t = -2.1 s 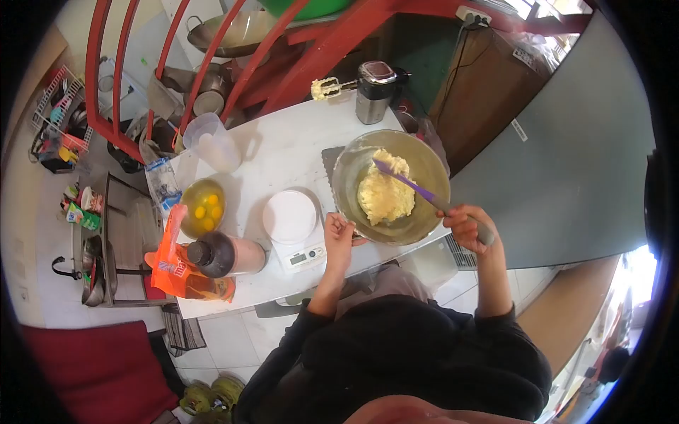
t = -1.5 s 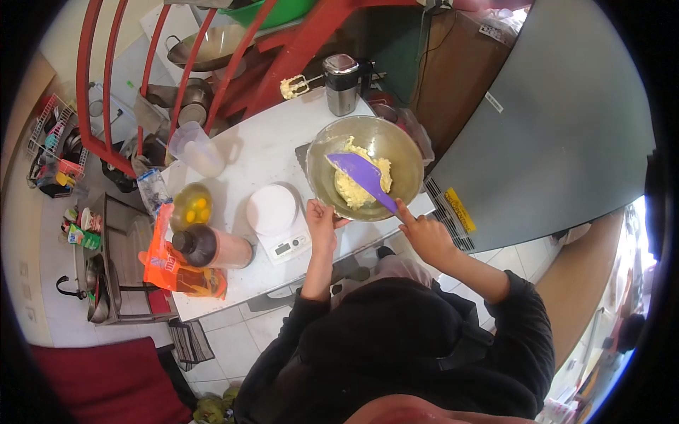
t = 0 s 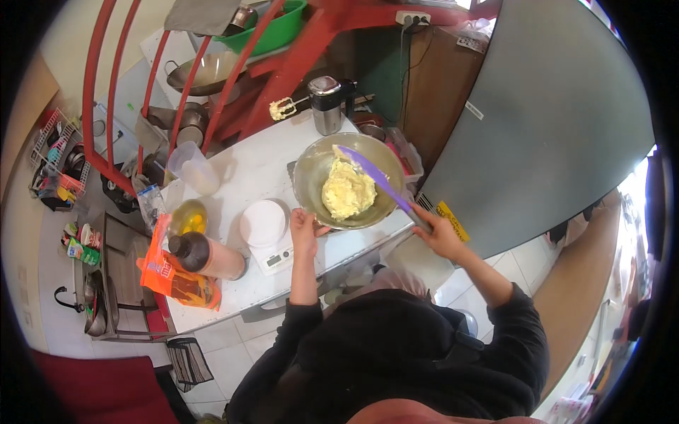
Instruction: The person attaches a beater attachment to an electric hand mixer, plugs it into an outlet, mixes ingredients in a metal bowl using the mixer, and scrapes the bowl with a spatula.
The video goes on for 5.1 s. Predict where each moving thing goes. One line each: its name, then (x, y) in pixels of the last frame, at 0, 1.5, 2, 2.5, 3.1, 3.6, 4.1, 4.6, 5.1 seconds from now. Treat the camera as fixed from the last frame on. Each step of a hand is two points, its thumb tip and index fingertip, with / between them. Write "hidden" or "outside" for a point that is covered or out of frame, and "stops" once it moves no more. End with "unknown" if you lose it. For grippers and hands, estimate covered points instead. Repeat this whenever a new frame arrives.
purple spatula with gray handle: (388, 189) (384, 208) (388, 187) (387, 185) (388, 189) (388, 189) (388, 189) (387, 180) (415, 205)
left hand: (312, 211)/(308, 211) (304, 211)/(297, 205) (303, 240)/(296, 237) (297, 207)/(273, 229) (323, 253)/(286, 252) (240, 368)/(220, 385) (362, 234)/(337, 236) (367, 222)/(342, 227) (364, 221)/(330, 222)
right hand: (417, 228)/(415, 203) (412, 251)/(410, 224) (413, 224)/(411, 192) (409, 216)/(415, 186) (543, 202)/(537, 179) unknown

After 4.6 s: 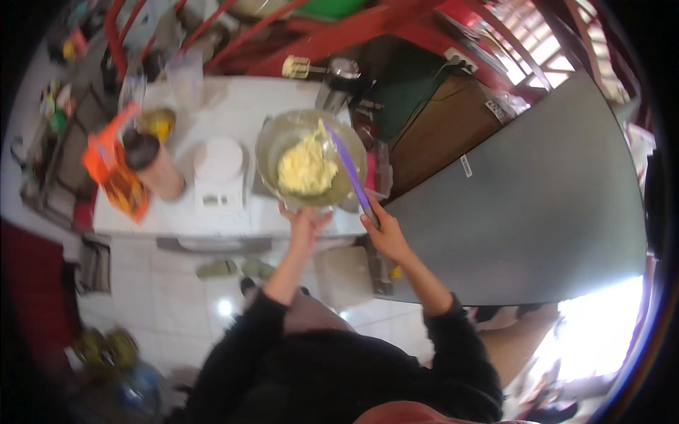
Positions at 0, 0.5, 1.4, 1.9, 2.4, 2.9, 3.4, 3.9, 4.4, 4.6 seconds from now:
purple spatula with gray handle: (353, 178) (367, 214) (395, 193) (410, 168) (382, 178) (397, 153) (373, 201) (358, 219) (333, 173) (336, 173)
left hand: (314, 207)/(289, 201) (312, 205)/(281, 190) (313, 211)/(280, 193) (313, 210)/(293, 191) (312, 208)/(290, 190) (315, 213)/(303, 199) (316, 213)/(289, 202) (285, 188)/(280, 184) (254, 200)/(253, 190) (234, 202)/(236, 190)
right hand: (365, 217)/(371, 192) (385, 249)/(381, 224) (425, 226)/(409, 201) (427, 194)/(421, 187) (415, 199)/(412, 186) (429, 170)/(428, 158) (384, 213)/(392, 215) (380, 227)/(364, 240) (342, 203)/(348, 185) (356, 210)/(353, 186)

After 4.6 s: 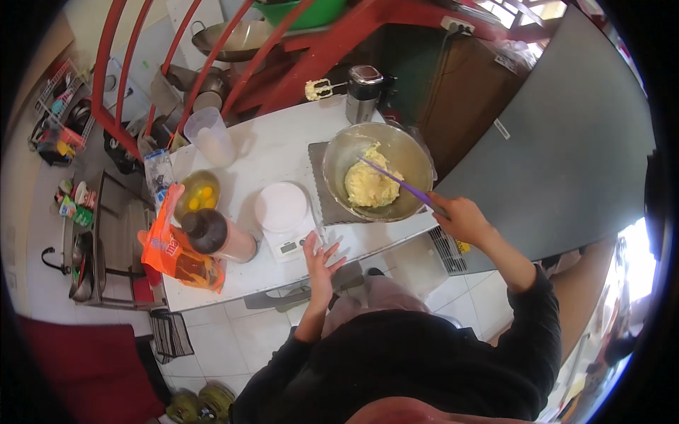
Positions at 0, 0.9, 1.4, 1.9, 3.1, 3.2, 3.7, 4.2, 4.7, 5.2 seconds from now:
purple spatula with gray handle: (408, 188) (437, 149) (440, 148) (474, 196) (432, 147) (428, 173) (429, 198) (443, 190) (435, 220) (419, 227)
left hand: (321, 247)/(314, 234) (326, 213)/(309, 203) (339, 211)/(324, 204) (377, 216)/(367, 213) (379, 219)/(369, 218) (379, 219)/(369, 218) (375, 221)/(365, 215) (379, 217)/(364, 207) (368, 214)/(364, 205) (373, 216)/(371, 208)
right hand: (439, 217)/(429, 195) (468, 158)/(454, 159) (481, 172)/(467, 156) (514, 197)/(497, 191) (468, 181)/(457, 163) (460, 201)/(453, 178) (453, 238)/(456, 215) (454, 234)/(454, 213) (428, 260)/(439, 237) (412, 271)/(425, 248)

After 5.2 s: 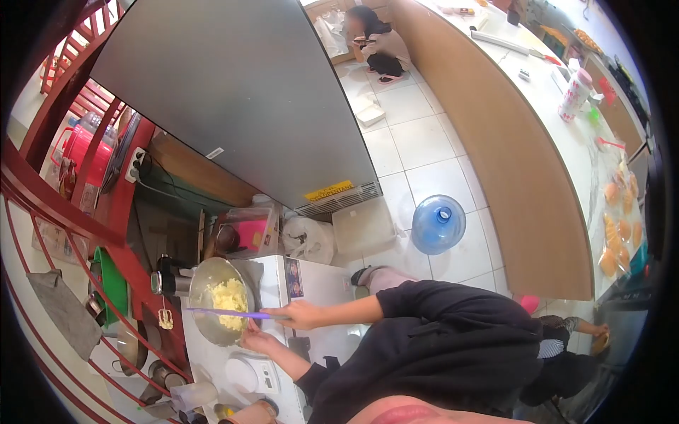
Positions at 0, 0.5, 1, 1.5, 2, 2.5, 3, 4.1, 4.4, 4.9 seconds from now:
purple spatula with gray handle: (239, 314) (242, 314) (234, 315) (230, 307) (246, 305) (237, 344) (224, 383) (240, 365) (235, 354) (234, 352)
black and silver electric hand mixer: (170, 279) (170, 279) (170, 279) (170, 279) (170, 279) (170, 279) (170, 279) (146, 276) (178, 298) (193, 313)
left hand: (244, 328)/(241, 324) (242, 326)/(242, 326) (245, 328)/(244, 327) (249, 329)/(245, 331) (285, 343)/(281, 335) (257, 336)/(237, 338) (225, 351)/(228, 364) (241, 340)/(252, 344) (237, 332)/(248, 340) (232, 333)/(241, 339)
right hand: (280, 322)/(262, 308) (279, 322)/(260, 309) (274, 320)/(256, 308) (265, 315)/(255, 303) (275, 314)/(285, 320) (264, 337)/(270, 339) (163, 274)/(161, 274) (127, 255)/(141, 258) (151, 280)/(168, 280) (174, 294)/(188, 300)

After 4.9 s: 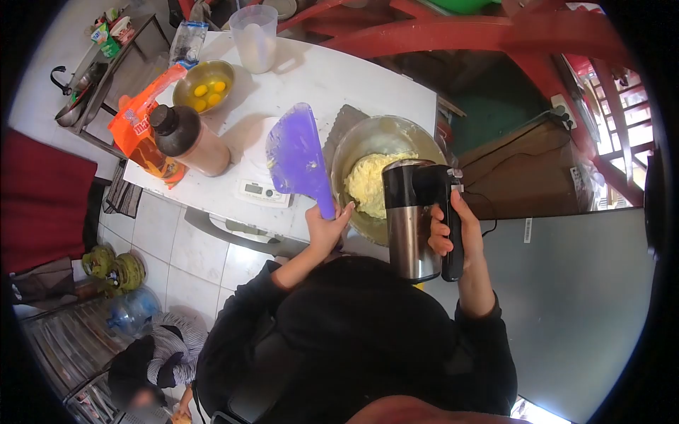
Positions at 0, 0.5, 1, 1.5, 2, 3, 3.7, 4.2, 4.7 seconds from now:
purple spatula with gray handle: (319, 189) (320, 185) (322, 184) (323, 187) (320, 183) (320, 175) stops
black and silver electric hand mixer: (420, 217) (378, 206) (433, 205) (398, 204) (442, 206) (405, 206) (434, 204) (429, 168) (409, 188)
left hand: (350, 204)/(338, 217) (346, 201)/(338, 213) (341, 200)/(337, 206) (342, 203)/(339, 209) (339, 199)/(335, 205) (336, 194)/(333, 197) stops
right hand: (459, 190)/(441, 216) (411, 187)/(399, 214) (469, 183)/(458, 206) (440, 192)/(425, 215) (484, 185)/(472, 206) (458, 192)/(442, 212) (476, 183)/(463, 204) (464, 143)/(453, 165) (448, 170)/(435, 191)

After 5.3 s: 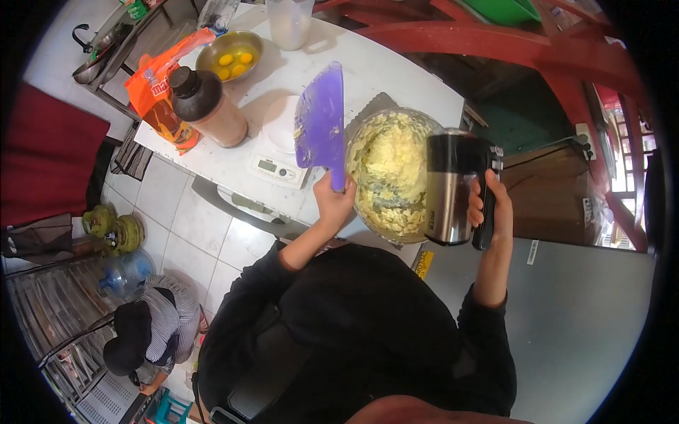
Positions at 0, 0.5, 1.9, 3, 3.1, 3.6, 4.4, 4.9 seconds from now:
purple spatula with gray handle: (334, 161) (352, 177) (340, 167) (339, 163) (338, 162) (339, 163) (336, 163) (321, 158)
black and silver electric hand mixer: (458, 185) (452, 193) (438, 208) (424, 210) (421, 208) (466, 211) (489, 209) (514, 199)
left hand: (350, 180)/(347, 183) (364, 193)/(359, 197) (356, 187)/(353, 188) (353, 187)/(350, 188) (353, 186)/(350, 188) (354, 186)/(350, 188) (353, 185)/(350, 187) (343, 176)/(341, 179)
right hand: (494, 168)/(480, 189) (485, 182)/(471, 201) (479, 196)/(466, 216) (475, 194)/(454, 222) (473, 186)/(451, 219) (530, 195)/(499, 228) (516, 241)/(519, 228) (535, 233)/(541, 220)

